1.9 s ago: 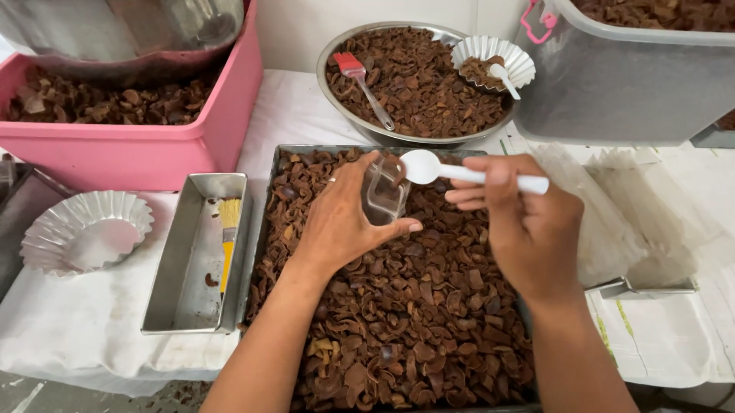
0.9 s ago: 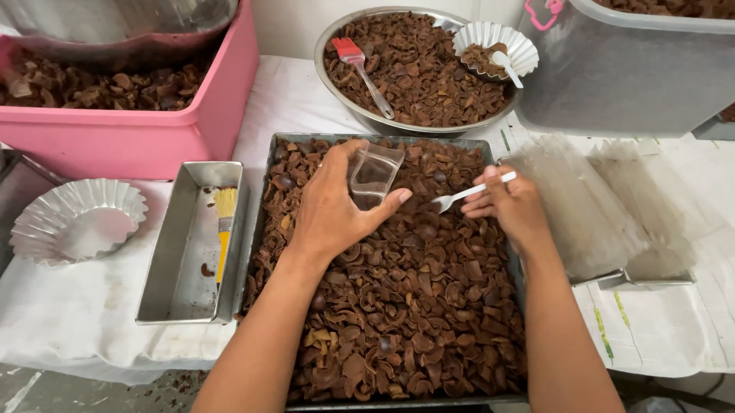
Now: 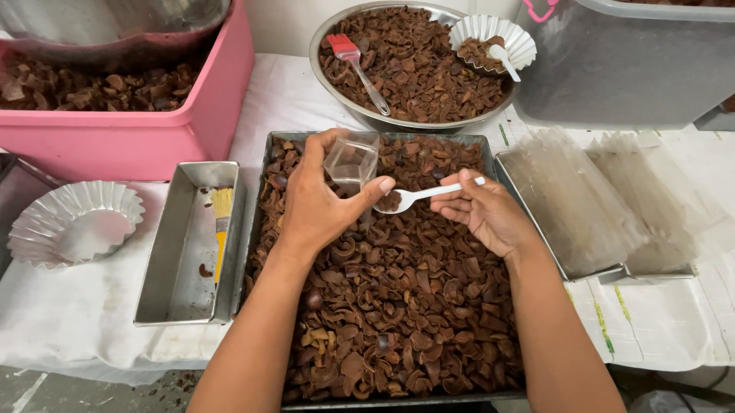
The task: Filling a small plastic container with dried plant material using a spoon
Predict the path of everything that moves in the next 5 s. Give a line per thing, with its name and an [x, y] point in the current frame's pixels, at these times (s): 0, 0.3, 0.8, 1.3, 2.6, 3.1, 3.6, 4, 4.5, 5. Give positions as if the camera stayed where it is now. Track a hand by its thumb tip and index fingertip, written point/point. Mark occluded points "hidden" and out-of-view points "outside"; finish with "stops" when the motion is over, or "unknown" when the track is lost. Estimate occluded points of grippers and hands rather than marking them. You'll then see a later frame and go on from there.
small clear plastic container: [353, 164] [366, 170] [382, 179] [365, 164] [360, 162] [357, 162] [352, 161] [373, 168] [382, 175] [383, 177]
white plastic spoon: [430, 193] [463, 168] [475, 127] [475, 169] [429, 210] [421, 205] [436, 191] [489, 140] [462, 121] [456, 138]
left hand: [390, 188]/[344, 136] [401, 205]/[355, 144] [418, 217]/[377, 146] [405, 192]/[355, 137] [397, 186]/[349, 130] [393, 184]/[347, 131] [394, 185]/[341, 128] [407, 208]/[364, 134] [420, 214]/[373, 135] [421, 213]/[373, 134]
right hand: [464, 174]/[442, 182] [513, 146]/[483, 158] [505, 82]/[479, 113] [502, 151]/[486, 157] [453, 180]/[434, 196] [449, 179]/[429, 191] [480, 164]/[454, 174] [555, 101]/[522, 121] [532, 79]/[494, 103] [496, 127]/[469, 122]

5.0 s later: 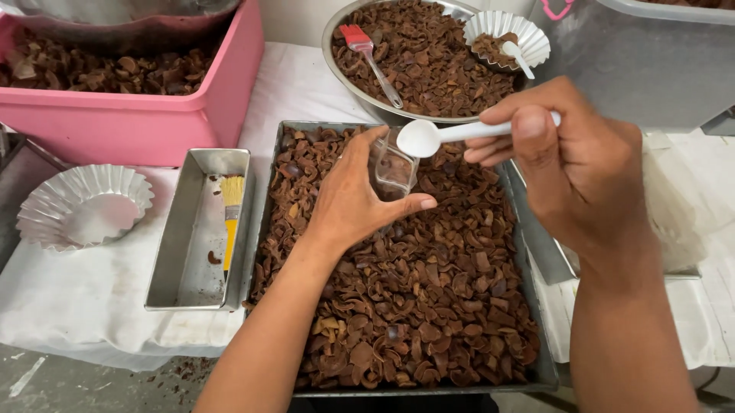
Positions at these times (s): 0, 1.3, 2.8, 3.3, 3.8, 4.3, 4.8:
small clear plastic container: [394, 170] [391, 171] [397, 175] [393, 170] [384, 159] [379, 158] [370, 155]
white plastic spoon: [475, 131] [462, 185] [486, 115] [506, 118] [456, 189] [433, 202] [428, 202]
left hand: [431, 207]/[384, 126] [424, 201]/[384, 145] [435, 210]/[394, 146] [420, 190]/[392, 150] [414, 181]/[377, 140] [410, 178]/[373, 137] [406, 170]/[362, 131]
right hand: [519, 120]/[488, 115] [492, 149]/[469, 171] [567, 48]/[515, 86] [603, 66]/[549, 90] [475, 146]/[460, 173] [453, 168]/[434, 192] [461, 161]/[439, 183]

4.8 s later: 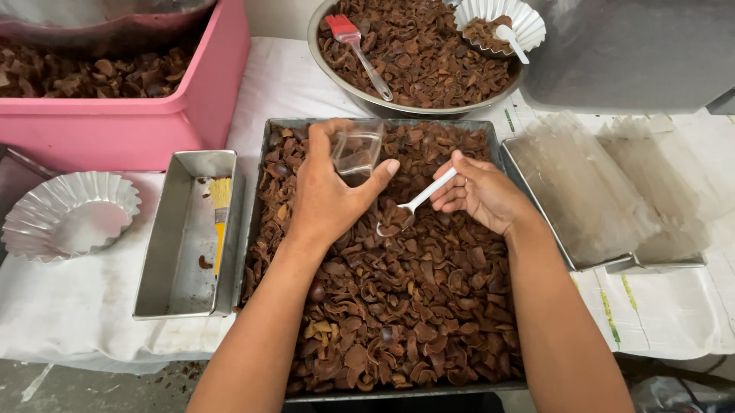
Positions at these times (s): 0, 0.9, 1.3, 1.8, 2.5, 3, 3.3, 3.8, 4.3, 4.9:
small clear plastic container: [357, 151] [394, 170] [390, 179] [398, 186] [379, 158] [371, 152] [368, 151] [357, 148] [387, 166] [402, 178]
white plastic spoon: [423, 196] [474, 106] [437, 135] [429, 149] [503, 148] [434, 206] [423, 209] [429, 202] [502, 133] [485, 116]
left hand: [395, 167]/[348, 127] [434, 206]/[384, 132] [427, 203]/[387, 151] [425, 209]/[393, 160] [413, 182]/[367, 114] [404, 170]/[364, 121] [402, 170]/[361, 120] [396, 162]/[348, 115] [427, 198]/[384, 132] [441, 213]/[390, 138]
right hand: [455, 153]/[433, 176] [540, 26]/[504, 71] [467, 91]/[450, 119] [455, 112]/[443, 133] [569, 97]/[533, 125] [455, 162]/[437, 190] [444, 169]/[428, 194] [459, 161]/[438, 183] [564, 79]/[524, 112] [557, 43]/[514, 86]

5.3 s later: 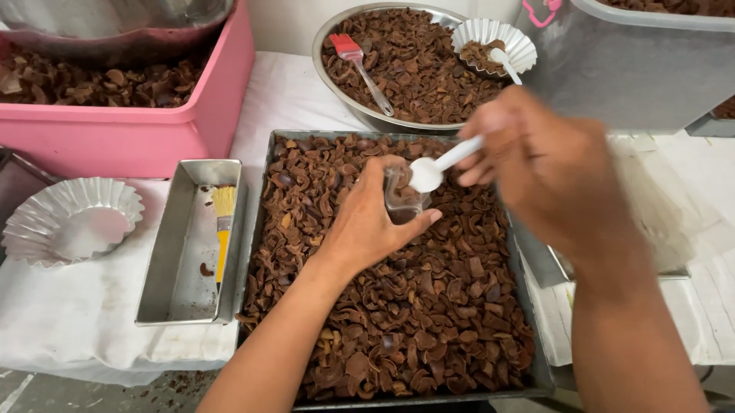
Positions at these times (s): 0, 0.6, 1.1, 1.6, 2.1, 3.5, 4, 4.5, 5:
small clear plastic container: [403, 193] [402, 194] [400, 195] [400, 196] [403, 196] [364, 163] [360, 165] [378, 173] [398, 189]
white plastic spoon: [454, 156] [448, 163] [441, 164] [446, 166] [429, 176] [421, 226] [423, 224] [475, 181] [478, 137]
left hand: [439, 221]/[403, 171] [434, 222]/[403, 177] [425, 221]/[396, 181] [426, 226]/[402, 180] [426, 224]/[398, 181] [395, 179]/[357, 146] [393, 177]/[352, 144] [409, 203]/[372, 152] [434, 221]/[391, 160]
right hand: [488, 127]/[469, 145] [487, 134]/[468, 141] [473, 139]/[457, 149] [487, 135]/[466, 143] [456, 150]/[444, 158] [431, 185]/[420, 214] [445, 179]/[430, 205] [533, 137]/[498, 163] [549, 79]/[507, 112]

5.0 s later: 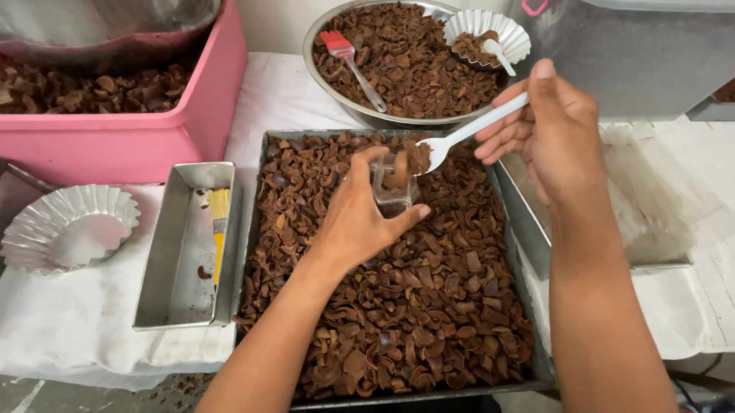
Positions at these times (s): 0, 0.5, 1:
white plastic spoon: [471, 128] [428, 149] [427, 149]
right hand: [539, 66]/[499, 102] [466, 106]/[447, 133] [458, 120]/[442, 139]

